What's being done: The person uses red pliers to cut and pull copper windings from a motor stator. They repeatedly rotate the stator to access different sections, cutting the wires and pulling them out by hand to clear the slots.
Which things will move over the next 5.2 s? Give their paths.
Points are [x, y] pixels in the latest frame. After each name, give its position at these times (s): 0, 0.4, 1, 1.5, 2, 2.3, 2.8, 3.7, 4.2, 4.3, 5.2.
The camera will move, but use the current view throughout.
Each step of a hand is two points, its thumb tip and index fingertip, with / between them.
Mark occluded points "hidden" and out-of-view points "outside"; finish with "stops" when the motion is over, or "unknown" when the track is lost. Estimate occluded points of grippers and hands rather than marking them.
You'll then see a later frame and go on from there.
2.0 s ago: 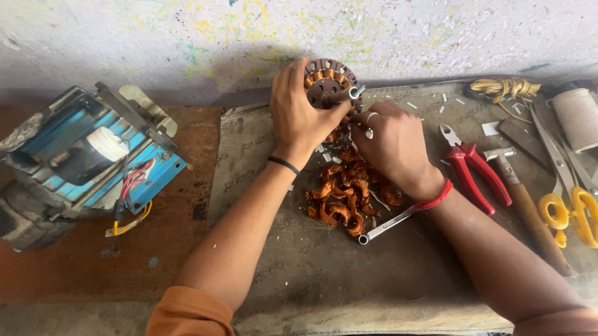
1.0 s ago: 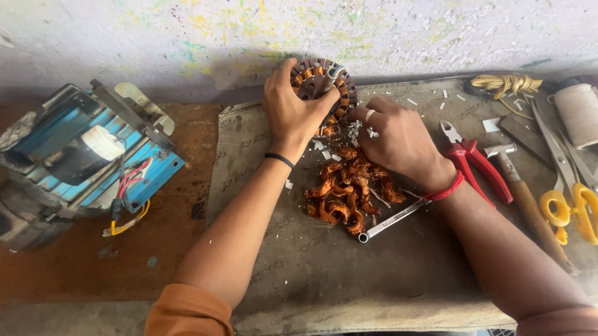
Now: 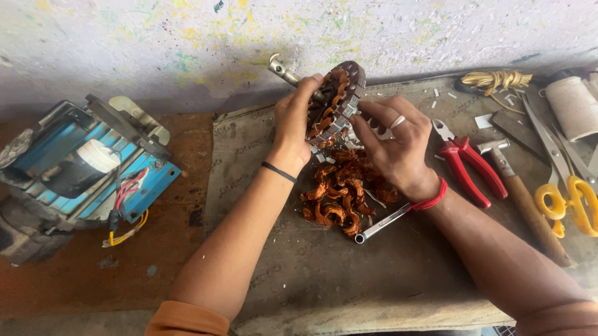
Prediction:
round motor stator with copper windings and shaft: [335, 103] [336, 103] [329, 97] [334, 101] [337, 102] [337, 102] [340, 103] [320, 93] [318, 94] [317, 95] [301, 101]
left hand: [316, 79]/[327, 87] [319, 80]/[325, 92] [312, 78]/[321, 88] [316, 80]/[323, 90] [318, 82]/[326, 92] [319, 81]/[328, 90] [321, 83]/[326, 96] [335, 95]/[295, 62] [339, 97]/[291, 61] [338, 96]/[290, 61] [314, 84]/[276, 75]
right hand: [353, 117]/[359, 104] [356, 116]/[362, 109] [369, 113]/[372, 93] [355, 117]/[360, 107] [361, 111]/[365, 112] [362, 115]/[362, 110] [364, 111]/[363, 110] [356, 126]/[356, 116] [351, 130]/[358, 121] [350, 127]/[359, 119] [422, 137]/[427, 119]

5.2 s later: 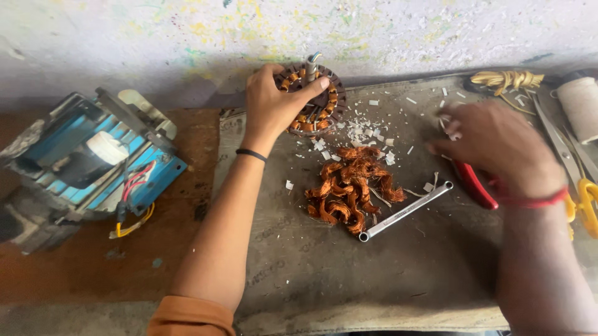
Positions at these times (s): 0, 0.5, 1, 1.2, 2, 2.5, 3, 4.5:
round motor stator with copper windings and shaft: [310, 99] [310, 97] [310, 97] [311, 96] [308, 97] [308, 97] [306, 91] [300, 74]
red-handled cutting pliers: [464, 166] [465, 152] [458, 84] [406, 109] [360, 142] [361, 142] [355, 142] [348, 131]
left hand: [324, 83]/[285, 73] [291, 59]/[282, 82] [305, 74]/[283, 74] [316, 79]/[281, 63] [320, 82]/[288, 70] [317, 82]/[288, 70] [315, 82]/[286, 61] [294, 60]/[280, 53]
right hand: [431, 138]/[437, 120] [456, 168]/[464, 148] [463, 76]/[432, 78] [411, 96]/[385, 110] [405, 173]/[359, 153] [402, 166]/[356, 147] [384, 174]/[350, 146] [372, 164]/[357, 116]

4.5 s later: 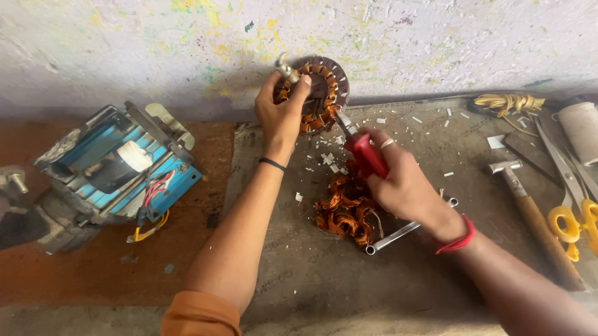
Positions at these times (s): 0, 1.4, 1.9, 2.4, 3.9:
round motor stator with copper windings and shaft: [314, 92] [309, 89] [308, 87] [305, 83] [318, 89]
red-handled cutting pliers: [361, 147] [359, 145] [346, 152] [346, 153] [353, 157]
left hand: [309, 80]/[295, 73] [298, 79]/[292, 78] [297, 77]/[287, 79] [293, 78]/[278, 69] [311, 87]/[287, 64]
right hand: [381, 178]/[367, 132] [378, 184]/[355, 131] [380, 185]/[332, 152] [385, 180]/[332, 153] [382, 188]/[349, 150]

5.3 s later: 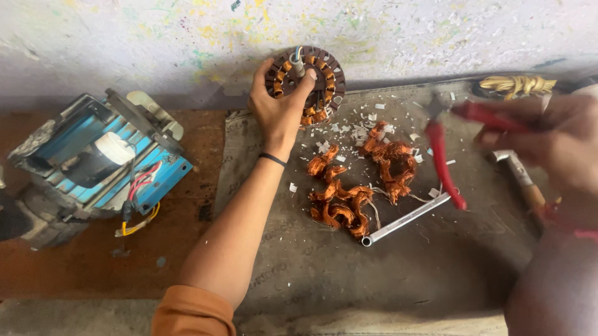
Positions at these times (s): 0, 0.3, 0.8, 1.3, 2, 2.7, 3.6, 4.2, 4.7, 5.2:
round motor stator with copper windings and shaft: [306, 84] [311, 88] [319, 97] [318, 95] [315, 94] [319, 97] stops
red-handled cutting pliers: [448, 123] [462, 121] [465, 125] stops
left hand: [312, 74]/[274, 59] [319, 80]/[286, 63] [329, 87]/[297, 68] [329, 86]/[296, 68] [310, 82]/[288, 64] [285, 64]/[288, 64] [285, 63]/[288, 62] [290, 65]/[290, 63] stops
right hand: [493, 138]/[479, 112] [490, 122]/[489, 100] [398, 145]/[373, 134] [377, 117]/[370, 111] [350, 113]/[345, 108] [359, 107]/[354, 108] [350, 115]/[364, 126] [348, 118]/[344, 119] [351, 114]/[344, 116] [353, 118]/[346, 115]

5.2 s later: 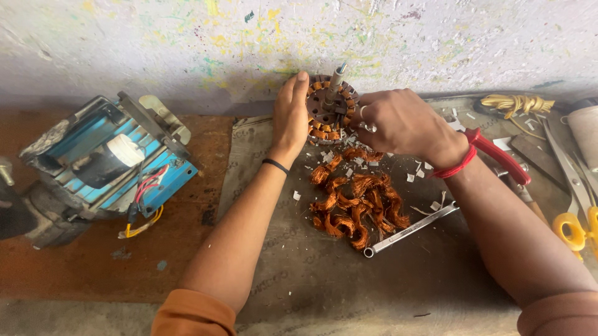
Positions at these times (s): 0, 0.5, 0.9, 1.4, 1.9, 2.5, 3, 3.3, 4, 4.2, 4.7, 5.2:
round motor stator with copper windings and shaft: [330, 107] [330, 107] [330, 107] [329, 107] [330, 107] [328, 104] [323, 86] [318, 92] [334, 117] [335, 118] [334, 100] [317, 95]
left hand: [302, 75]/[301, 73] [303, 75]/[302, 73] [303, 75]/[303, 73] [302, 75]/[302, 73] [305, 75]/[304, 72] [348, 107]/[300, 76] [310, 79]/[303, 88] [295, 75]/[312, 84] [319, 84]/[337, 96] [322, 84]/[339, 96] [325, 91]/[313, 97] [328, 94]/[284, 72]
right hand: [360, 127]/[353, 124] [355, 132]/[362, 130] [360, 124]/[358, 119] [356, 133]/[355, 127] [358, 131]/[371, 134] [378, 91]/[373, 85] [376, 89]/[373, 96] [349, 103]/[354, 67] [352, 124]/[347, 97] [350, 122]/[348, 99] [365, 132]/[361, 107] [351, 120]/[355, 105]

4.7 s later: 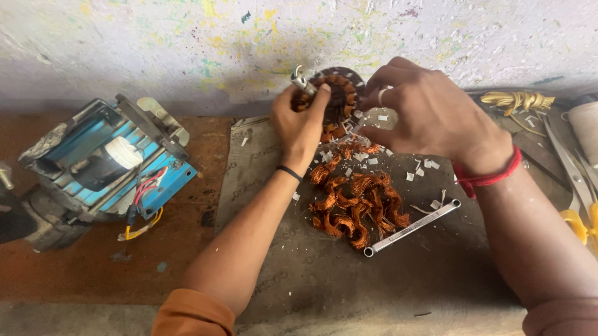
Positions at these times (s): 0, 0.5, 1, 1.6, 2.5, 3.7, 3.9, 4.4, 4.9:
round motor stator with copper windings and shaft: [334, 101] [316, 96] [318, 96] [315, 95] [321, 107] stops
red-handled cutting pliers: [487, 138] [487, 138] [487, 138] [487, 138] [487, 138] [465, 141] [472, 141] [466, 142] [423, 119]
left hand: [324, 92]/[313, 98] [328, 95]/[283, 74] [330, 98]/[286, 75] [327, 95]/[283, 75] [327, 91]/[303, 84] [346, 123]/[299, 69] [340, 122]/[301, 69] [328, 123]/[300, 69] [342, 123]/[298, 68]
right hand: [365, 133]/[361, 108] [351, 121]/[355, 105] [352, 124]/[362, 115] [354, 125]/[351, 110] [388, 155]/[363, 150] [441, 163]/[468, 140] [447, 162]/[479, 134] [454, 164]/[471, 158] [414, 145]/[396, 121]

